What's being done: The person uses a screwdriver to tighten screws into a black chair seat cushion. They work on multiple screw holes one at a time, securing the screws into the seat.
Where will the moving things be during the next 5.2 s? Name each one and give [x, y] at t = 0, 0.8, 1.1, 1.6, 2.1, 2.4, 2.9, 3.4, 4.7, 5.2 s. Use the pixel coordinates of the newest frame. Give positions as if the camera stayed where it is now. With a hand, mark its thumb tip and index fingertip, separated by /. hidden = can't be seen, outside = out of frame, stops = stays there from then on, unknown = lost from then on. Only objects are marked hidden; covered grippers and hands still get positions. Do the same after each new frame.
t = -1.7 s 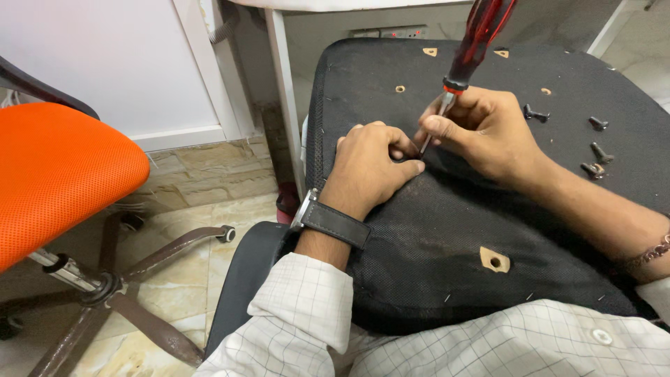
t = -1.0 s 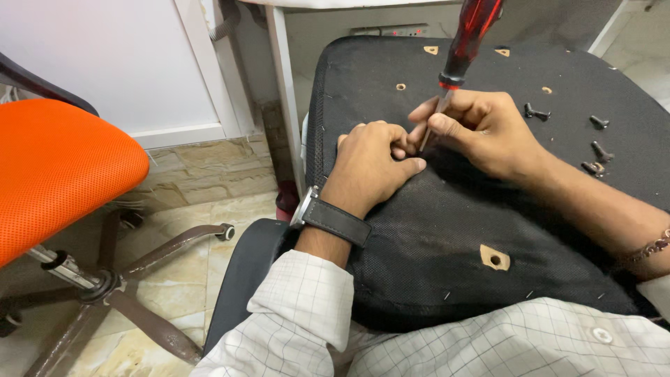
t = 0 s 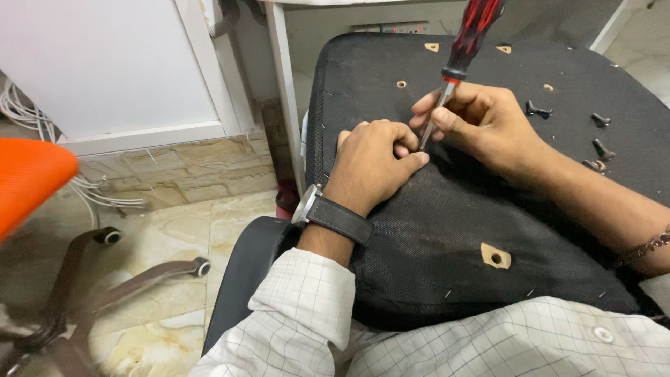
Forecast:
red and black screwdriver: [459, 63] [464, 67] [454, 64] [452, 63] [457, 68] [450, 68] [445, 65] [456, 70] [451, 79] [455, 73]
left hand: [425, 162]/[416, 153] [425, 161]/[415, 152] [425, 159]/[411, 153] [425, 159]/[413, 157] [423, 162]/[412, 157] [421, 161]/[408, 154] [419, 161]/[406, 157] [420, 162]/[404, 159] [411, 157]/[410, 131] [410, 156]/[411, 141]
right hand: [435, 116]/[421, 109] [429, 126]/[430, 126] [435, 118]/[419, 121] [433, 118]/[421, 116] [435, 105]/[423, 117] [431, 112]/[416, 116] [426, 117]/[411, 114] [428, 121]/[413, 121] [430, 123]/[420, 126] [433, 125]/[419, 123]

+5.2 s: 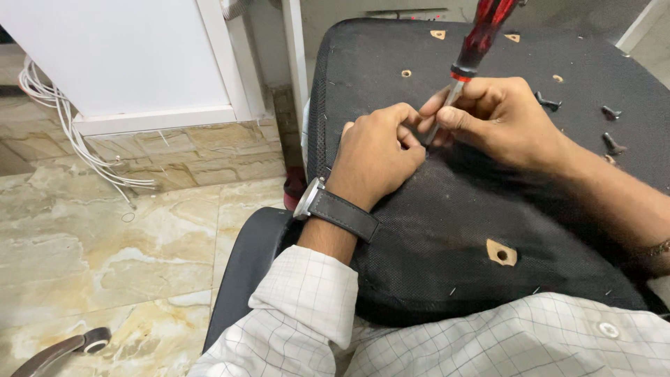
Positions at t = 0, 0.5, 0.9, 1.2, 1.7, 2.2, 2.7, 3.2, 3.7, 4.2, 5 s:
red and black screwdriver: [469, 59] [478, 58] [484, 57] [562, 13] [641, 5] [660, 3] [626, 7] [554, 42] [542, 48] stops
black chair seat cushion: [484, 174] [484, 174] [484, 174] [484, 174] [484, 174] [484, 174] [484, 174] [484, 174] [497, 161] stops
left hand: [417, 147]/[419, 131] [419, 148]/[421, 130] [430, 151]/[426, 136] [454, 161]/[443, 143] [516, 133]/[509, 105] [618, 174]/[632, 156] [584, 142]/[578, 135] [476, 245]/[445, 202] [457, 319]/[460, 322] [447, 318]/[439, 323] [465, 291]/[445, 276]
right hand: [443, 114]/[428, 112] [442, 116]/[428, 116] [444, 112]/[441, 119] [546, 20]/[531, 58] [624, 6]/[593, 50] [642, 3]/[605, 44] [604, 22]/[573, 58] [551, 69]/[531, 102] [549, 76]/[536, 111] [548, 78]/[536, 110] [554, 79]/[541, 112]

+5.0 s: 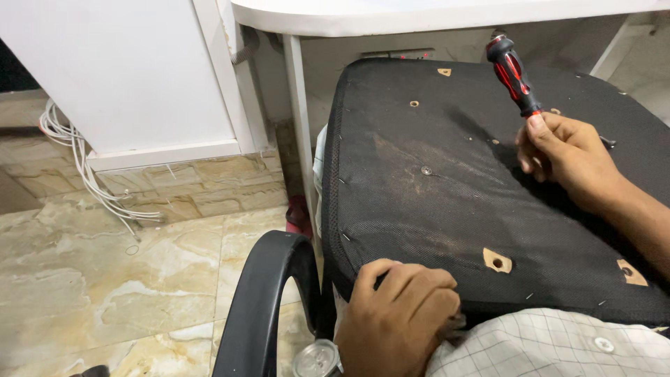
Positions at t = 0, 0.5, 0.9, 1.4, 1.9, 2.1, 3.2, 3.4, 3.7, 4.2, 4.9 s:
red and black screwdriver: [522, 96] [516, 82] [558, 79] outside [654, 138] [658, 110] [479, 88] [463, 89] [454, 104] [444, 109] [453, 121]
black chair seat cushion: [489, 191] [508, 169] [509, 173] [519, 175] [488, 173] [487, 172] [476, 184] stops
dark metal screw: hidden hidden hidden hidden hidden hidden [429, 214] [431, 216] [421, 228] [430, 232] [423, 220]
left hand: [466, 315]/[447, 301] [409, 175]/[395, 177] [416, 171]/[399, 166] [355, 129]/[346, 140] [300, 106]/[297, 125] [345, 115]/[340, 122] [439, 224]/[417, 214] [440, 223]/[421, 218] [427, 233]/[407, 228] [435, 239]/[418, 232] [434, 234]/[411, 217]
right hand: [533, 119]/[524, 147] [518, 105]/[512, 133] [569, 104]/[573, 137] outside [666, 163]/[661, 178] [667, 137]/[665, 160] [464, 123]/[457, 134] [462, 122]/[465, 139] [456, 133]/[456, 153] [450, 135]/[448, 158] [441, 157]/[428, 175]

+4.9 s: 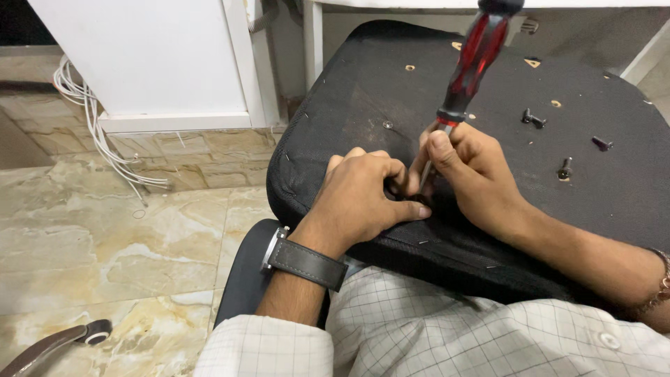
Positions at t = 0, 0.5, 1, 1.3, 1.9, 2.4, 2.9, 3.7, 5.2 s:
red and black screwdriver: [459, 98] [474, 97] [465, 102] [444, 111] [453, 109] [465, 101] [464, 102] [458, 94] [451, 92]
left hand: [427, 216]/[405, 197] [421, 218]/[403, 206] [421, 217]/[399, 203] [422, 216]/[397, 201] [419, 217]/[403, 202] [420, 219]/[399, 204] [422, 218]/[404, 202] [426, 210]/[404, 200] outside
right hand: [442, 136]/[427, 154] [454, 124]/[437, 150] [444, 131]/[431, 155] [430, 144]/[425, 165] [432, 146]/[425, 160] [438, 135]/[425, 150] [440, 135]/[431, 149] [431, 139]/[427, 145] [423, 151]/[422, 138]

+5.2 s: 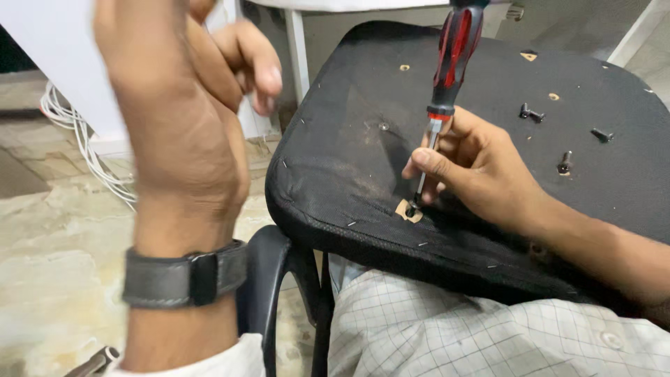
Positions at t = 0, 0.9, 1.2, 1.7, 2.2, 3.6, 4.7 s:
red and black screwdriver: [443, 98] [443, 97] [446, 103] [458, 102] [455, 113] [438, 113] [434, 107]
left hand: outside [249, 106]/[332, 87] [274, 101]/[348, 92] [423, 217]/[403, 204] [414, 220]/[406, 194] [418, 212]/[397, 192] [408, 191]/[391, 187]
right hand: [420, 157]/[419, 145] [423, 169]/[416, 161] [425, 174]/[418, 172] [428, 172]/[424, 169] [421, 188]/[414, 189] [409, 184]/[406, 179] [411, 165]/[403, 159]

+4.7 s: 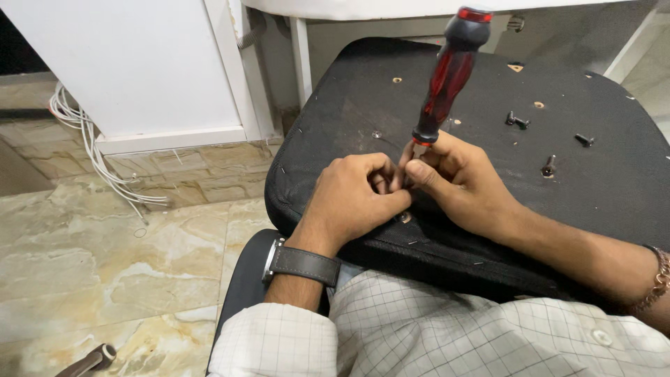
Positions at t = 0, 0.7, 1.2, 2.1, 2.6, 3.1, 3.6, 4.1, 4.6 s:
red and black screwdriver: [433, 113] [387, 115] [390, 107] [429, 116] [410, 112] [414, 117] [420, 109] [428, 116] [432, 114]
left hand: [406, 195]/[389, 191] [382, 175]/[370, 166] [403, 214]/[377, 190] [396, 212]/[379, 207] [398, 216]/[378, 212] [406, 213]/[385, 207] [416, 204]/[386, 205] stops
right hand: [409, 169]/[402, 164] [377, 163]/[368, 163] [396, 158]/[389, 164] [404, 166]/[401, 163] [393, 176]/[391, 179] [400, 179]/[394, 176] [399, 174]/[400, 174] [401, 179]/[404, 179] [404, 174]/[404, 171]

